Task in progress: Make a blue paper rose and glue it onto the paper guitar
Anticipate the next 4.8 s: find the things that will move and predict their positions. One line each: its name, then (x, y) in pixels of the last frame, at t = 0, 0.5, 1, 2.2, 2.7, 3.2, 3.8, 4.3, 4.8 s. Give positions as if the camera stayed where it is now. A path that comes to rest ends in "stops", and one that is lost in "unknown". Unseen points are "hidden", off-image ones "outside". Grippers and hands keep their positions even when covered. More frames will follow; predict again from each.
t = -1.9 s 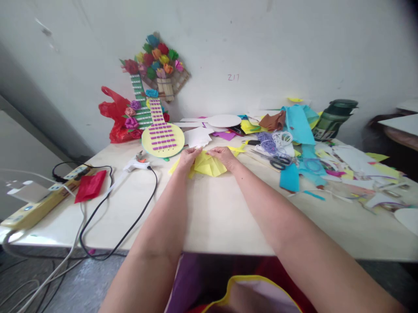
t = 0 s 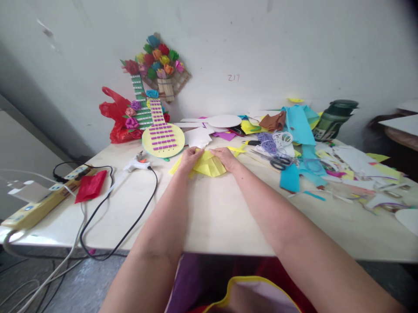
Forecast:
yellow crepe paper sheet: (210, 165) (209, 165) (211, 166) (205, 151) (204, 159) stops

